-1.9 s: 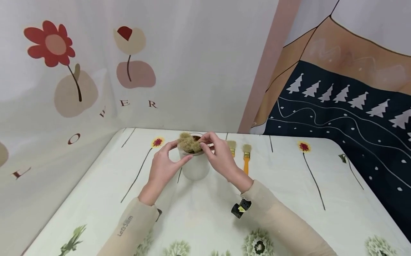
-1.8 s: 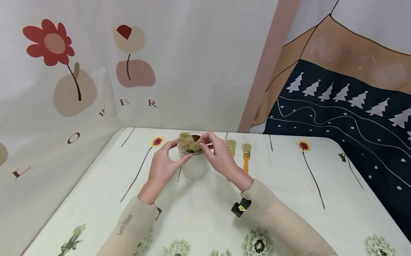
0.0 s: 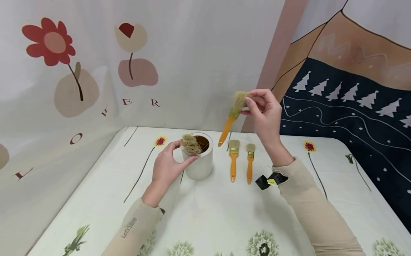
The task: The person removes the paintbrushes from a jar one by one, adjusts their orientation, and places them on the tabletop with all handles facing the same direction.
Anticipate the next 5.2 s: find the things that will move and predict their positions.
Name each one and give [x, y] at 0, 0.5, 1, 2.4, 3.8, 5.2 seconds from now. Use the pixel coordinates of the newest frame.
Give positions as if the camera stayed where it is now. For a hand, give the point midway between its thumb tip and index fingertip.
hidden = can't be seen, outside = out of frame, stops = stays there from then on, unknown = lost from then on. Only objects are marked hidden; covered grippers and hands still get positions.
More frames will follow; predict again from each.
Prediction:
narrow orange-handled paintbrush: [231, 119] [248, 124] [260, 129] [266, 148] [265, 162] [272, 170]
right hand: [242, 96] [255, 99] [265, 105] [269, 125] [266, 141] [235, 127]

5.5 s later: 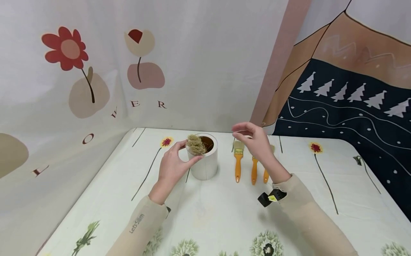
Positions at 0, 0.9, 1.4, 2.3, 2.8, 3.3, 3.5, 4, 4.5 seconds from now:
wide orange-handled paintbrush: hidden [197, 147] [197, 147] [200, 146] [206, 145] [214, 136] [220, 130] [238, 126] [256, 127]
right hand: [228, 131] [197, 150] [192, 152] [198, 141] [204, 131] [218, 119] [227, 113] [248, 109] [266, 110]

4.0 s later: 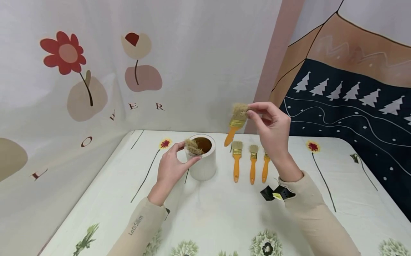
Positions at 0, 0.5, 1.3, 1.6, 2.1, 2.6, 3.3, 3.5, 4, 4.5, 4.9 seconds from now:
wide orange-handled paintbrush: [234, 126] [252, 127] [275, 137] [279, 140] [281, 150] [282, 160] [280, 163] stops
right hand: [244, 109] [262, 110] [281, 116] [285, 119] [287, 126] [286, 139] [284, 145] [285, 144] [283, 138] [273, 132] [262, 129]

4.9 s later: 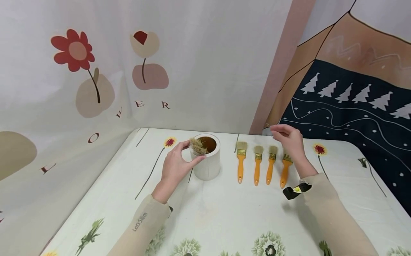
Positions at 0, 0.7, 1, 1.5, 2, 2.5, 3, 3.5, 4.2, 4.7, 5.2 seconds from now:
wide orange-handled paintbrush: [198, 146] [198, 146] [198, 146] [198, 146] [198, 146] [198, 147] [197, 147] [202, 146] [220, 132] [245, 124] [272, 128]
right hand: [268, 130] [234, 132] [222, 136] [206, 143] [195, 149] [193, 152] [195, 150] [200, 140] [227, 116] [257, 106] [285, 108]

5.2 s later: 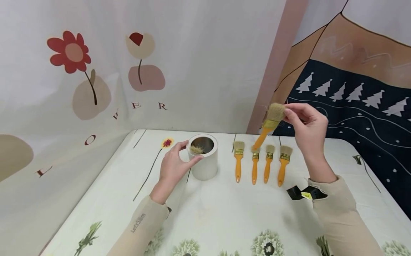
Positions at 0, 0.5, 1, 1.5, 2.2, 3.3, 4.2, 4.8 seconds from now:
wide orange-handled paintbrush: [268, 127] [288, 135] [298, 150] [300, 163] [299, 167] stops
right hand: [280, 107] [300, 113] [309, 127] [304, 141] [305, 149] [273, 132] [229, 138] [205, 144]

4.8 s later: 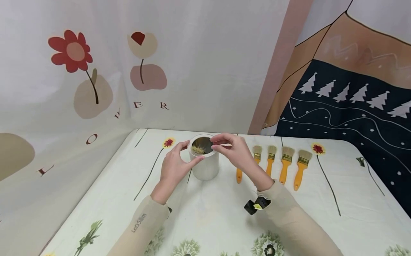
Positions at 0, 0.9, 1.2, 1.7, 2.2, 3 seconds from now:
medium orange-handled paintbrush: [198, 150] [197, 148] [198, 148] [212, 135] [249, 119] [312, 153]
right hand: [206, 145] [191, 151] [193, 146] [210, 122] [260, 102] [320, 128]

